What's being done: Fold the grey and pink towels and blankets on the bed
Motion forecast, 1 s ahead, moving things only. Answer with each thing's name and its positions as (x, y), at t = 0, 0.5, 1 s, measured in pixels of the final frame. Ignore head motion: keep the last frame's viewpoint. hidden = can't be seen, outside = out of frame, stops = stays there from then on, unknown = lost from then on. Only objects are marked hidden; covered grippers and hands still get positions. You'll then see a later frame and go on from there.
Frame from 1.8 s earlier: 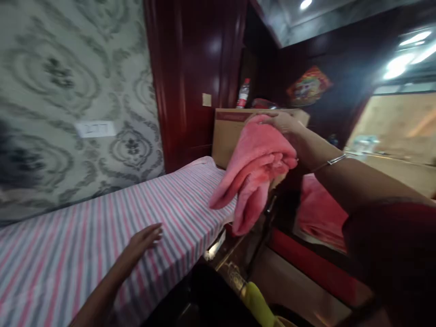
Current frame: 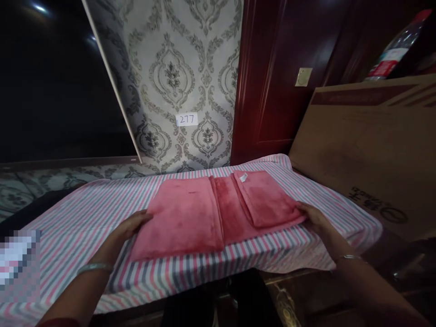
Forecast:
pink fleece blanket: (218, 213) (216, 208) (214, 204)

